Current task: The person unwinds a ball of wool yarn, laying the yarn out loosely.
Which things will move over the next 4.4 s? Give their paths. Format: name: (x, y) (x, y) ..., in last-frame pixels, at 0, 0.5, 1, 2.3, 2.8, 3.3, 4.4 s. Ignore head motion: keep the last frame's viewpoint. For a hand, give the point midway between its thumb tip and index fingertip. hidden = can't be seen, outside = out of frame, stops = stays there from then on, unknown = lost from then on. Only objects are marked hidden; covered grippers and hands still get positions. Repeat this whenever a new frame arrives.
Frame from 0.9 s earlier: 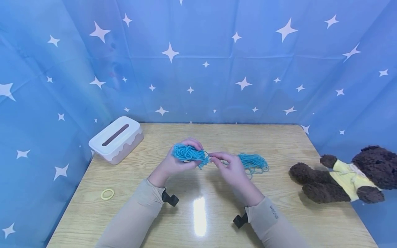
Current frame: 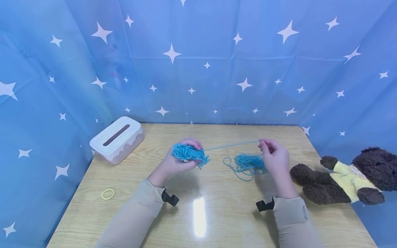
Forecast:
right hand: (266, 141) (269, 154) (252, 150) (252, 142) (275, 144) (264, 157) (241, 147)

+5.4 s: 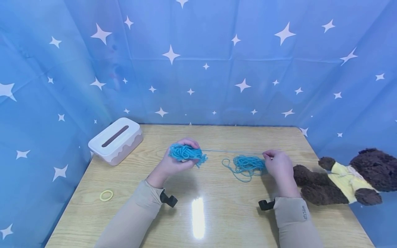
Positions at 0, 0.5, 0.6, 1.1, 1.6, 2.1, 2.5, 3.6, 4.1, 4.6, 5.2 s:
right hand: (268, 154) (237, 151) (226, 152) (216, 160) (243, 149) (267, 144) (274, 154) (217, 162) (246, 146) (271, 143) (271, 151)

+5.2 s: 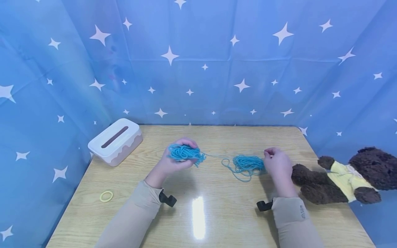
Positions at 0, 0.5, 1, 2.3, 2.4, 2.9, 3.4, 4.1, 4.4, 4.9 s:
right hand: (270, 151) (223, 154) (217, 161) (282, 144) (280, 146) (243, 149) (214, 161) (245, 148) (259, 143) (276, 145)

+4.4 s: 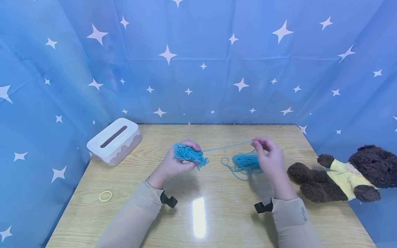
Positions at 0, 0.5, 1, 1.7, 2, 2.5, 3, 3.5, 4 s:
right hand: (259, 142) (276, 144) (267, 154) (215, 157) (224, 155) (254, 141) (269, 144) (265, 152) (219, 154)

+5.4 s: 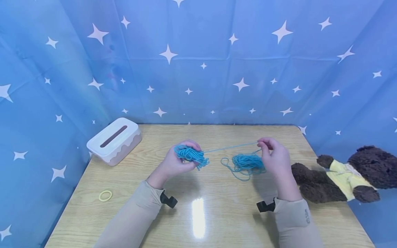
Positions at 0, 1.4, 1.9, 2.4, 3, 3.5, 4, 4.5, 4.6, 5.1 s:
right hand: (265, 142) (215, 157) (224, 156) (242, 147) (267, 139) (267, 153) (229, 151) (215, 159) (218, 158) (247, 144)

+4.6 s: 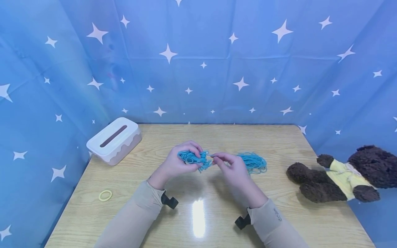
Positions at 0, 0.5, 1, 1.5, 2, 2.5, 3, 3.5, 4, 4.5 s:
right hand: (218, 157) (247, 144) (268, 141) (270, 154) (241, 148) (212, 161) (236, 151) (265, 143) (269, 154) (243, 149)

